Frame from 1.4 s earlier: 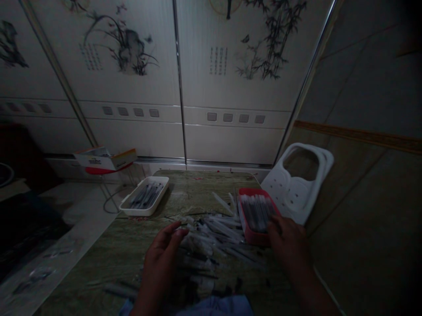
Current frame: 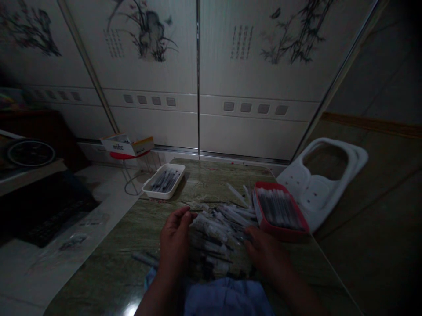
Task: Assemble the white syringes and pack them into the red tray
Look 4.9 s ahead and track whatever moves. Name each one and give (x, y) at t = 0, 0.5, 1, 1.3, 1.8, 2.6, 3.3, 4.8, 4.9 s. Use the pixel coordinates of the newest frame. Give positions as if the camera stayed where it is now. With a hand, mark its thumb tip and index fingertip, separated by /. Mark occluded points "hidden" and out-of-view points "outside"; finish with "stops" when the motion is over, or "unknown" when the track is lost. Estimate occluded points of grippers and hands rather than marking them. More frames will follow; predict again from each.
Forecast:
translucent white syringe: (240, 233) (228, 228) (226, 229) (207, 222) (205, 221) (191, 217) (213, 224) (207, 221) (208, 220)
left hand: (190, 212)/(189, 209) (219, 226)/(219, 219) (215, 224)/(217, 219) (193, 212)/(194, 209) (192, 212)/(192, 210) (180, 211)/(181, 209) (206, 218)/(207, 218) (197, 218)/(198, 214) (198, 218)/(198, 214)
right hand: (249, 243)/(244, 238) (239, 237)/(234, 233) (242, 245)/(239, 245) (249, 256)/(247, 257) (247, 253)/(247, 259) (246, 254)/(249, 259) (238, 238)/(240, 242) (259, 270)/(257, 268) (258, 267)/(255, 266)

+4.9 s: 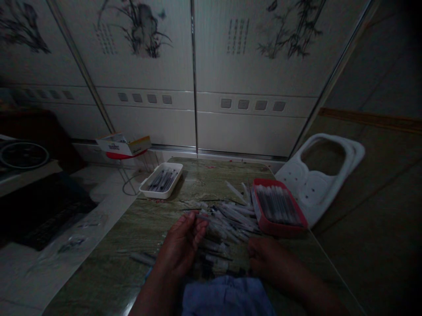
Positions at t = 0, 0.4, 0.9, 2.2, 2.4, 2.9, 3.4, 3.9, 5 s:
translucent white syringe: (206, 219) (211, 221) (214, 223) (219, 222) (220, 223) (219, 223) (220, 223) (221, 223) (223, 226)
left hand: (196, 217)/(196, 213) (201, 218)/(200, 215) (203, 217)/(203, 217) (205, 217)/(204, 217) (204, 217)/(203, 217) (204, 216)/(203, 216) (206, 217)/(204, 217) (207, 218)/(205, 217) (207, 220)/(208, 220)
right hand: (257, 264)/(254, 263) (240, 241)/(240, 242) (236, 241)/(236, 241) (236, 230)/(235, 246) (237, 227)/(233, 239) (235, 229)/(234, 236) (233, 231)/(235, 241) (236, 229)/(238, 246) (241, 226)/(240, 246)

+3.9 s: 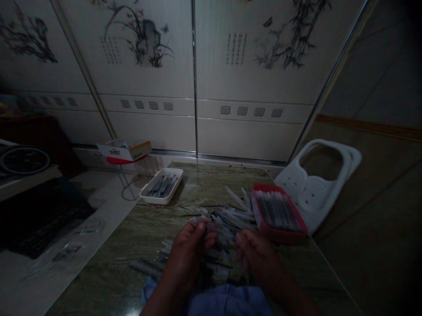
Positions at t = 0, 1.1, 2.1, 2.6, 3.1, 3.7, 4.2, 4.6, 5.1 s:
translucent white syringe: (222, 229) (224, 232) (242, 226) (245, 227) (246, 226) stops
left hand: (207, 224)/(205, 223) (207, 226)/(209, 226) (179, 216)/(179, 213) (195, 236)/(200, 228) (199, 241)/(207, 230) (202, 242)/(207, 234) (211, 251)/(219, 248) (219, 259)/(230, 250) (222, 259)/(229, 255)
right hand: (237, 236)/(239, 253) (241, 232)/(240, 253) (244, 230)/(242, 229) (249, 228)/(247, 227) (250, 227)/(248, 227) (250, 226)/(248, 228) (252, 225)/(250, 229) stops

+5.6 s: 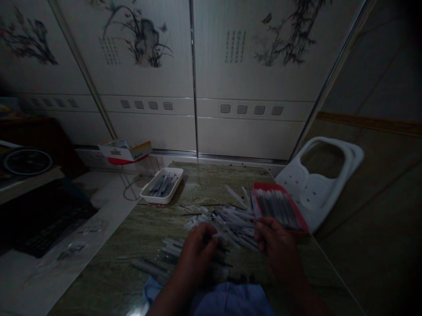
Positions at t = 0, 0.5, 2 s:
translucent white syringe: (250, 225) (250, 225) (222, 235)
left hand: (218, 240)/(216, 238) (215, 233)/(212, 229) (209, 225)/(209, 220)
right hand: (258, 223)/(255, 225) (258, 223)/(257, 227) (231, 248)/(227, 247)

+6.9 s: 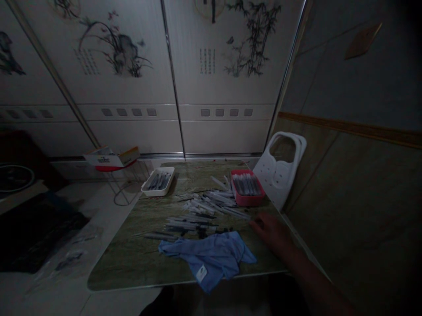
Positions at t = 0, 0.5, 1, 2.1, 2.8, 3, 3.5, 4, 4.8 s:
translucent white syringe: hidden hidden hidden (208, 206) (199, 203) (197, 203) (188, 203) (187, 203) (177, 196)
right hand: (253, 223)/(257, 225) (250, 225)/(253, 228) (231, 217)/(232, 219) (213, 210)/(214, 212) (210, 206)/(212, 210) (213, 208)/(214, 210) (225, 219)/(222, 219) (225, 219)/(223, 220) (219, 199)/(221, 199)

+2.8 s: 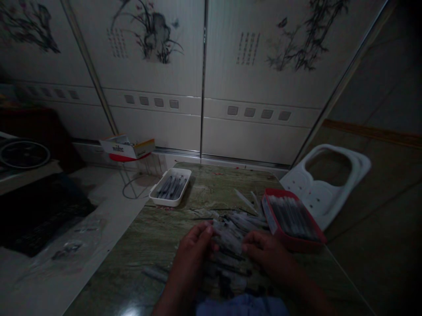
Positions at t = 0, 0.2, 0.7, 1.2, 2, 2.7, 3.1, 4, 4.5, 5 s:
translucent white syringe: (228, 237) (225, 238) (210, 234) (208, 233) (197, 222) (189, 225) (189, 226) (209, 232) (230, 243) (220, 236)
thin dark insert rod: hidden hidden hidden hidden (258, 230) (253, 251) (249, 256) (240, 247) (240, 248) hidden
left hand: (213, 228)/(213, 226) (209, 226)/(210, 226) (195, 221)/(196, 219) (195, 222)/(194, 219) (194, 224)/(193, 216) (192, 225)/(186, 214) (191, 227)/(186, 217) (211, 233)/(209, 230) (226, 238)/(224, 238) (222, 234)/(219, 237)
right hand: (243, 246)/(245, 251) (247, 249)/(248, 253) (261, 266)/(257, 265) (261, 268)/(258, 269) (259, 238)/(259, 236) (253, 256)/(256, 255) (252, 262)/(256, 261) (249, 250)/(252, 251) (249, 249)/(249, 246) (252, 238)/(253, 243)

